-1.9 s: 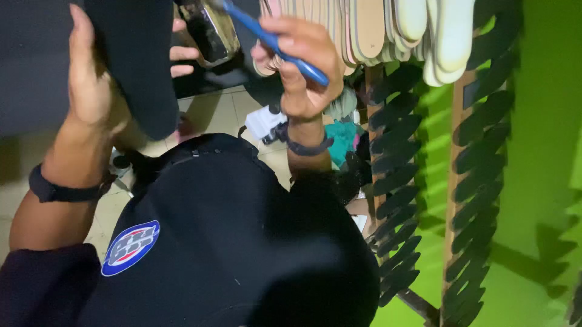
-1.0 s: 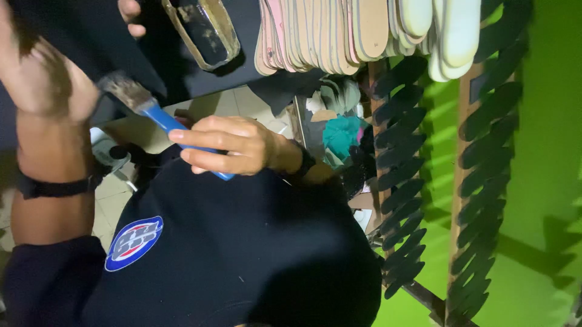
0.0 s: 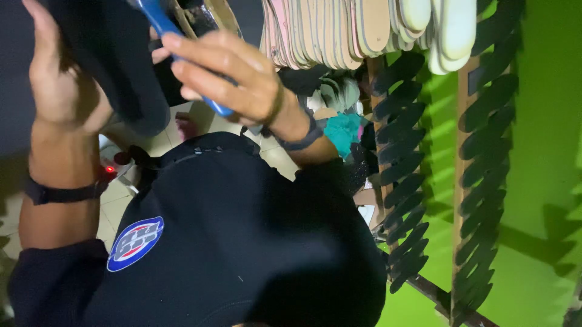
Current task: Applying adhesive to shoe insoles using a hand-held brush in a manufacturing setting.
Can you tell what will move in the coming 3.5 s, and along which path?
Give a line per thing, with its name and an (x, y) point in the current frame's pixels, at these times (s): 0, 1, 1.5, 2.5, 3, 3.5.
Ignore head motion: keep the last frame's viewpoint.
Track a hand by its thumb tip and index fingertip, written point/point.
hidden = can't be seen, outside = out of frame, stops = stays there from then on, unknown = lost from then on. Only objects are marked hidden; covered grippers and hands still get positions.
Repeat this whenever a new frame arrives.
blue-handled glue brush: (177, 47) (195, 59) (208, 63) (192, 75) (190, 59) (171, 91)
black insole: (116, 56) (121, 69) (134, 71) (136, 82) (132, 82) (130, 82)
left hand: (37, 31)/(102, 10) (43, 52)/(114, 27) (59, 46)/(142, 32) (73, 42)/(134, 32) (66, 45)/(130, 32) (65, 49)/(126, 45)
right hand: (178, 93)/(181, 67) (187, 75)/(190, 52) (222, 96)/(224, 81) (193, 114)/(195, 97) (184, 85)/(187, 64) (186, 130)/(184, 111)

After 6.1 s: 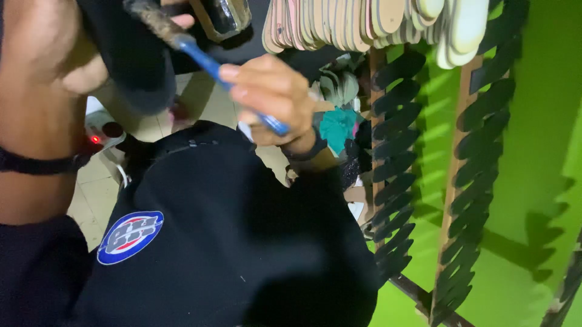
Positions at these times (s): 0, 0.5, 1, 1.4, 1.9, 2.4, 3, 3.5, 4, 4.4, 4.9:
blue-handled glue brush: (206, 64) (213, 70) (183, 65) (239, 54) (165, 107) (199, 58) (207, 137) (245, 42) (232, 43) (265, 90) (178, 122)
black insole: hidden (147, 45) (146, 57) (152, 57) (134, 60) (155, 57) (117, 62) (94, 64) (121, 67) (128, 68) (106, 66)
right hand: (235, 120)/(235, 93) (247, 101)/(240, 70) (194, 116)/(200, 91) (247, 101)/(249, 73) (189, 162)/(186, 149) (205, 102)/(213, 79) (228, 176)/(220, 152) (259, 46)/(251, 36) (235, 52)/(236, 39) (303, 111)/(298, 100) (202, 171)/(203, 153)

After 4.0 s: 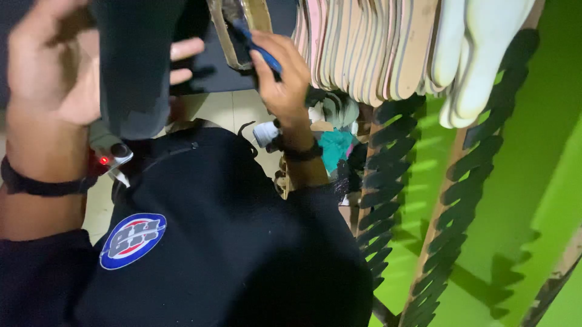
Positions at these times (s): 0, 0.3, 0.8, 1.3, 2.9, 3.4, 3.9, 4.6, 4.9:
blue-handled glue brush: (251, 41) (283, 96) (189, 120) (165, 97) (165, 88) (173, 121) (187, 110) (207, 128) (272, 63)
black insole: (136, 59) (141, 57) (117, 52) hidden hidden hidden (111, 20) (117, 42) (129, 52)
left hand: outside outside outside/(126, 4) unknown
right hand: (252, 50)/(255, 37) (320, 123)/(315, 110) (209, 173)/(212, 155) (205, 156)/(204, 135) (197, 141)/(207, 122) (211, 160)/(211, 140) (204, 153)/(209, 134) (241, 162)/(240, 142) (284, 117)/(297, 83)

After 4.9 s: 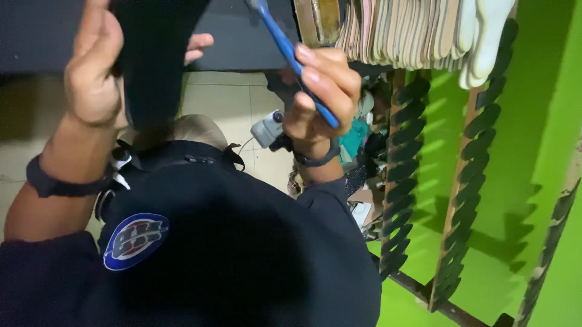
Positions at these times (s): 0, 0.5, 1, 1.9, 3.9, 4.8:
blue-handled glue brush: (291, 56) (224, 98) (182, 49) (149, 107) hidden hidden
black insole: (155, 53) (155, 57) (144, 65) (105, 58) (160, 99) (428, 146)
left hand: (110, 23)/outside (81, 10)/(150, 6) (55, 21)/outside (35, 3)/outside (150, 65)/(178, 61) (450, 143)/(459, 120)
right hand: (301, 104)/(312, 74) (258, 131)/(257, 116) (180, 78)/(187, 58) (180, 142)/(181, 118) (225, 68)/(228, 54) (355, 203)/(391, 192)

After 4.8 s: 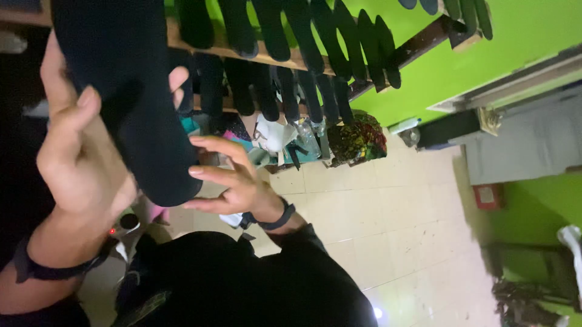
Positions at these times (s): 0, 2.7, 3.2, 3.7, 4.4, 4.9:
right hand: (182, 207)/(189, 167) (225, 99)/(225, 98) (106, 128)/(103, 124) (40, 174)/(39, 171) outside outside

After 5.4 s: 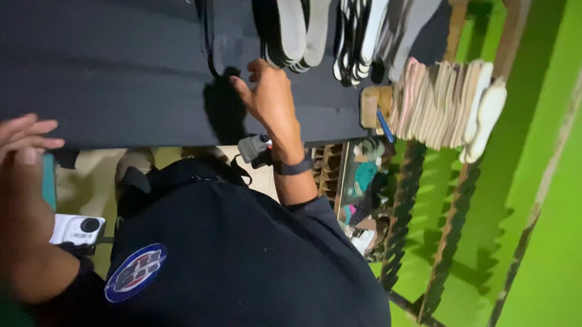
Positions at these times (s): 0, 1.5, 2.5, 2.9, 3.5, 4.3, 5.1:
blue-handled glue brush: (383, 122) (383, 122) (356, 106) (402, 143) (418, 186) (544, 211) (480, 199)
black insole: (232, 35) (196, 111) (253, 108) (268, 112) (261, 115) (272, 114) (273, 114)
left hand: (33, 145)/(38, 124) (186, 86)/(200, 68) (257, 95)/(274, 105) (267, 102)/(294, 117) (266, 95)/(293, 113) (288, 106)/(298, 115) (293, 108)/(295, 101)
right hand: (234, 78)/(250, 67) (226, 165)/(243, 137) (316, 99)/(324, 89) (389, 146)/(392, 137) (301, 181)/(320, 174) (350, 168)/(371, 163) (327, 181)/(344, 174)

